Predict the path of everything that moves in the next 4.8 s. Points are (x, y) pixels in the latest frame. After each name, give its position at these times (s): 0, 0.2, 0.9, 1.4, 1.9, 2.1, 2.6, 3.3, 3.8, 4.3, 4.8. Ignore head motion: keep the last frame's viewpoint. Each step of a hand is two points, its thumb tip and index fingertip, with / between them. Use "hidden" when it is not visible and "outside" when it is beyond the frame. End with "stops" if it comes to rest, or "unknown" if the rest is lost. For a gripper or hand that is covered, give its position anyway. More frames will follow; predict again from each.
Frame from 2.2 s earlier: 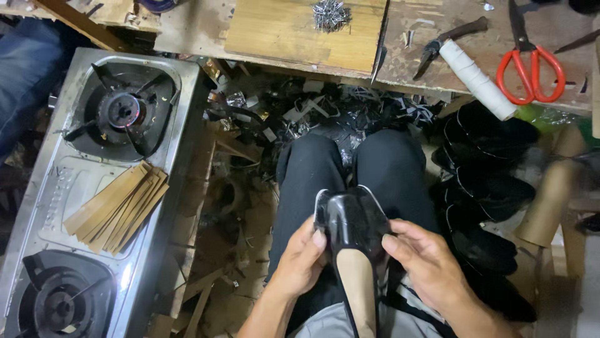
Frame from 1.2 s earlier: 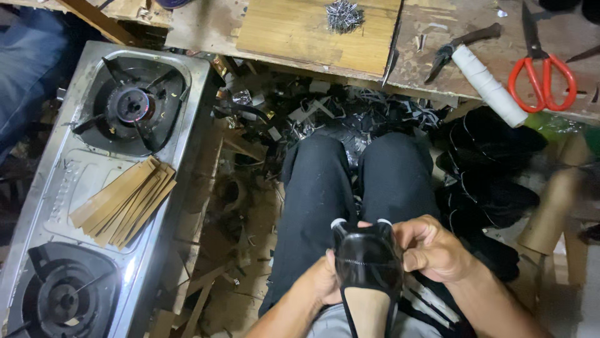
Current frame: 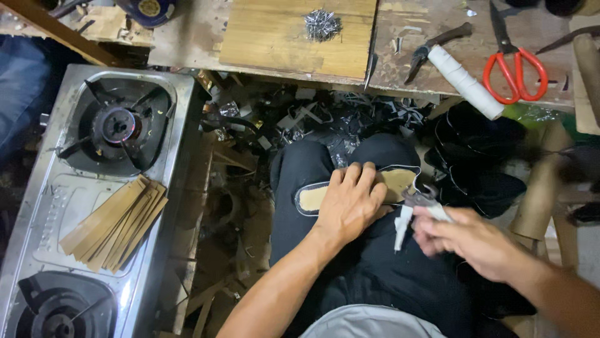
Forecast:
black shoe on a wooden last: (361, 191) (358, 197) (353, 184) (354, 187) (360, 189) (359, 189) (357, 190) (340, 203) (345, 179) (353, 185) (352, 179)
pincers with white-wrapped handles: (417, 208) (407, 198) (401, 181) (438, 169) (425, 185) (443, 184) (402, 197) (423, 209) (354, 234) (351, 239) (342, 225)
left hand: (386, 212)/(378, 188) (385, 207)/(377, 192) (380, 194)/(375, 176) (382, 202)/(376, 179) (389, 204)/(380, 180) (387, 204)/(378, 181) (385, 205)/(375, 184) (410, 200)/(398, 183) (313, 208)/(304, 183) (317, 233)/(319, 214) (315, 216)/(312, 198)
right hand: (425, 224)/(402, 213) (418, 200)/(401, 195) (396, 189)/(398, 194) (434, 167)/(429, 169) (412, 193)/(407, 196) (430, 186)/(420, 186) (403, 202)/(400, 201) (415, 221)/(410, 200) (354, 241)/(348, 239) (353, 252)/(344, 236) (341, 235)/(341, 215)

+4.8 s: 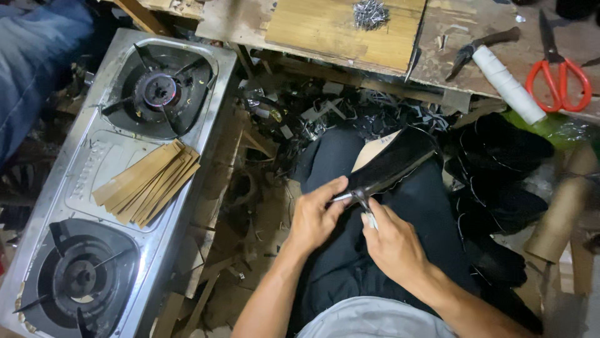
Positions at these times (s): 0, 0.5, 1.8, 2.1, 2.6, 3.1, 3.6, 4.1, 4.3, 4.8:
black shoe on a wooden last: (386, 167) (384, 157) (382, 158) (384, 178) (369, 190) (350, 166) (175, 75) (191, 93) (264, 168) (395, 215)
pincers with white-wrapped handles: (368, 212) (368, 205) (372, 205) (468, 177) (424, 240) (416, 210) (224, 85) (246, 74) (330, 139) (439, 220)
left hand: (344, 200)/(344, 181) (338, 192)/(341, 171) (347, 194)/(341, 159) (338, 203)/(338, 176) (327, 175)/(338, 170) (297, 170)/(319, 160) (308, 176)/(318, 163) (228, 156)/(247, 139) (208, 162)/(214, 120) (404, 212)/(393, 169)
right hand: (368, 222)/(369, 203) (369, 214)/(373, 211) (369, 207)/(374, 206) (456, 175)/(451, 172) (411, 238)/(419, 211) (390, 202)/(401, 180) (230, 95)/(214, 68) (236, 96)/(235, 67) (320, 157)/(313, 144) (436, 231)/(421, 224)

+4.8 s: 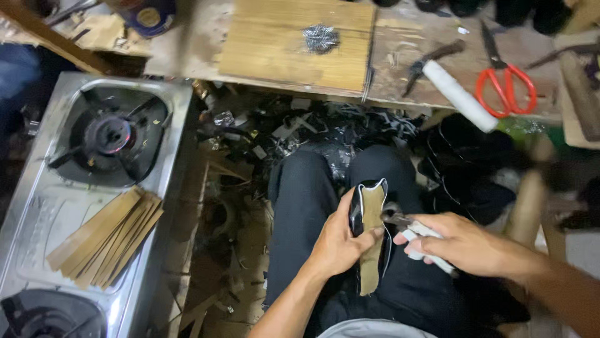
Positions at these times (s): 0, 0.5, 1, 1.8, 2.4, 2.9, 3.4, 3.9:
black shoe on a wooden last: (370, 235) (381, 239) (358, 227) (371, 228) (384, 242) (399, 245) (385, 245) (388, 249)
pincers with white-wrapped handles: (415, 232) (416, 231) (391, 42) (402, 198) (408, 215) (431, 215) (413, 230) (415, 221)
left hand: (380, 231)/(363, 187) (390, 237)/(376, 192) (362, 213)/(356, 186) (379, 213)/(359, 175) (384, 211)/(384, 182) (406, 219)/(393, 184) (380, 211)/(381, 184) (389, 215)/(388, 185)
right hand: (414, 245)/(399, 238) (419, 245)/(404, 230) (382, 55)/(384, 43) (406, 206)/(389, 199) (426, 233)/(404, 194) (443, 231)/(421, 214) (419, 242)/(403, 202) (434, 236)/(412, 199)

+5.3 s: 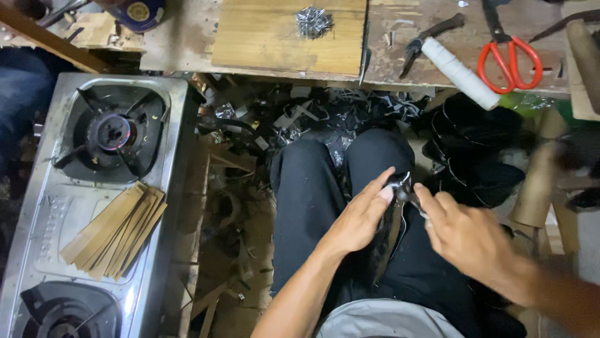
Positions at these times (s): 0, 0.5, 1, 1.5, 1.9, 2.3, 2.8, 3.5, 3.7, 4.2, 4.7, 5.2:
black shoe on a wooden last: (388, 231) (400, 225) (398, 216) (391, 214) (391, 233) (388, 222) (384, 231) (369, 240) (367, 234) (367, 224) stops
pincers with white-wrapped handles: (418, 207) (431, 209) (436, 213) (422, 218) (421, 222) (426, 232) (422, 227) (411, 247) (411, 281) (405, 285) stops
hammer with white-wrapped handle: (449, 64) (449, 64) (449, 64) (449, 64) (449, 64) (449, 64) (449, 64) (449, 64) (449, 64) (439, 55) (398, 186) (409, 186)
left hand: (387, 194)/(390, 169) (402, 196)/(400, 174) (403, 200)/(397, 178) (397, 201)/(392, 177) (393, 203)/(394, 175) (387, 211)/(384, 184) (387, 224)/(385, 187) (360, 199)/(365, 184) (354, 189)/(358, 174) (352, 164)/(370, 162) (334, 152)/(368, 156) (329, 152)/(369, 155)
right hand: (427, 220)/(415, 181) (445, 226)/(428, 191) (436, 234)/(416, 194) (425, 233)/(420, 193) (422, 234)/(421, 205) (414, 242)/(412, 235) (424, 238)/(423, 233) (411, 261)/(407, 240) (405, 292)/(406, 268) (437, 70)/(450, 57) (398, 200)/(404, 186) (405, 208)/(409, 195)

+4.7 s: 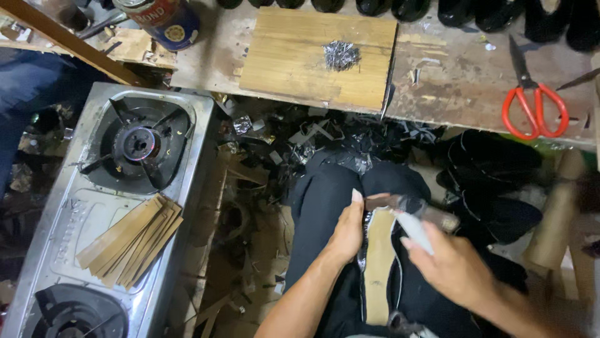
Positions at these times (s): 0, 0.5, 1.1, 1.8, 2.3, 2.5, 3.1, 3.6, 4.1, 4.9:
black shoe on a wooden last: (380, 263) (378, 263) (376, 261) (379, 261) (379, 259) (378, 262) (378, 261) (371, 272) (383, 276) (420, 289)
pincers with white-wrapped handles: (412, 330) (412, 330) (412, 330) (412, 330) (412, 330) (412, 330) (412, 330) (418, 337) (498, 288) (472, 305)
hammer with white-wrapped handle: (416, 230) (427, 229) (412, 242) (417, 237) (510, 261) (423, 221) (479, 114) stops
left hand: (353, 189)/(387, 194) (348, 187)/(388, 193) (345, 186)/(388, 192) (342, 186)/(390, 191) (341, 186)/(388, 190) (345, 187)/(388, 191) (375, 202)/(379, 196) (365, 217)/(366, 209) (393, 265)/(388, 232) (426, 299)/(420, 258)
right hand: (416, 245)/(423, 232) (422, 253)/(427, 239) (410, 259)/(415, 249) (416, 265)/(423, 240) (454, 268)/(446, 258) (419, 246)/(427, 228) (466, 158)/(474, 134) outside/(414, 331) (477, 310)/(456, 246) (474, 318)/(460, 308)

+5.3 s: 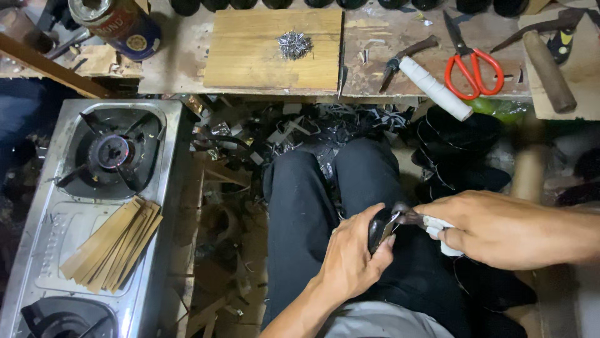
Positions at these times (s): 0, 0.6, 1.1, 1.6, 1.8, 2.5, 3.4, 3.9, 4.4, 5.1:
black shoe on a wooden last: (382, 233) (362, 225) (324, 190) (321, 195) (324, 205) (324, 206) (329, 200) (331, 201) (328, 202) (338, 199)
pincers with white-wrapped handles: (433, 226) (405, 225) (353, 182) (363, 215) (365, 212) (369, 213) (356, 212) (363, 202) (361, 216) (370, 203)
left hand: (390, 242)/(380, 205) (372, 228)/(358, 193) (305, 194)/(306, 160) (301, 191)/(316, 165) (306, 207)/(321, 177) (304, 206)/(320, 177) (314, 193)/(323, 173) (332, 212)/(328, 168) (322, 201)/(325, 177) (343, 209)/(335, 177)
right hand: (441, 235)/(401, 216) (408, 238)/(396, 210) (369, 200)/(346, 162) (367, 225)/(348, 222) (372, 221)/(351, 221) (367, 221)/(354, 217) (368, 227)/(346, 186) (384, 218)/(351, 175) (363, 230)/(347, 195) (402, 222)/(362, 183)

